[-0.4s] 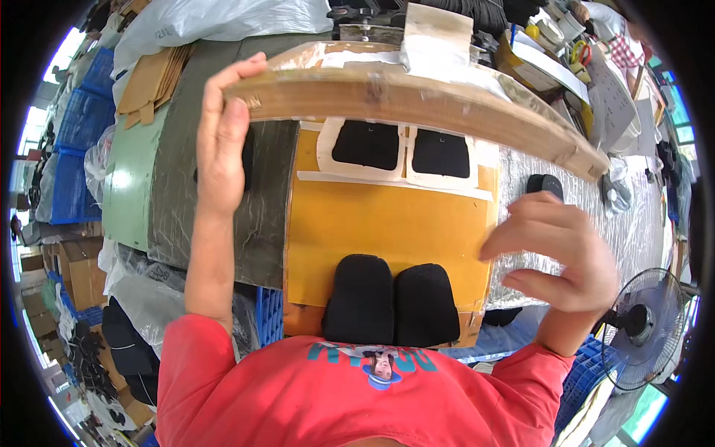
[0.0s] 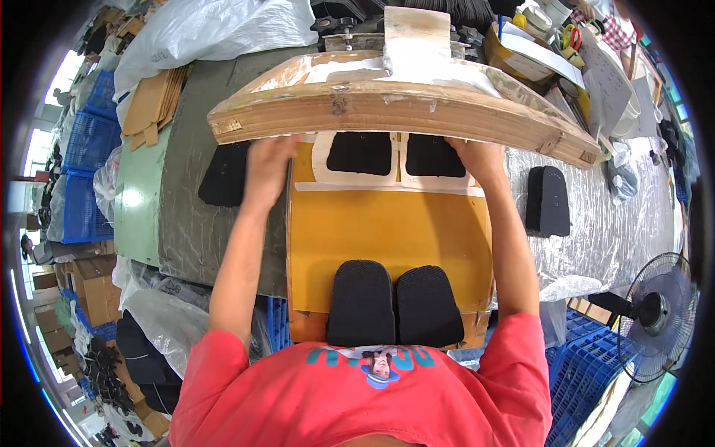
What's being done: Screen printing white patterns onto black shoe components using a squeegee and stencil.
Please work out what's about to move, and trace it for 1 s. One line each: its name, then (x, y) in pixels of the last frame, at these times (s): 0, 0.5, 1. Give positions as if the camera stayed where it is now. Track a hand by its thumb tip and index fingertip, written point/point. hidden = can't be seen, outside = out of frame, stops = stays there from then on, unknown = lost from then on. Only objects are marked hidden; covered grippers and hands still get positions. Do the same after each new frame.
black fabric shoe piece: (435, 155) (543, 185) (546, 194)
black fabric shoe piece: (361, 152) (365, 149) (246, 164)
left hand: (285, 139)/(293, 135) (332, 135)/(334, 122) (215, 162)/(210, 143)
right hand: (449, 128)/(457, 111) (557, 172)/(564, 152) (562, 191)/(565, 174)

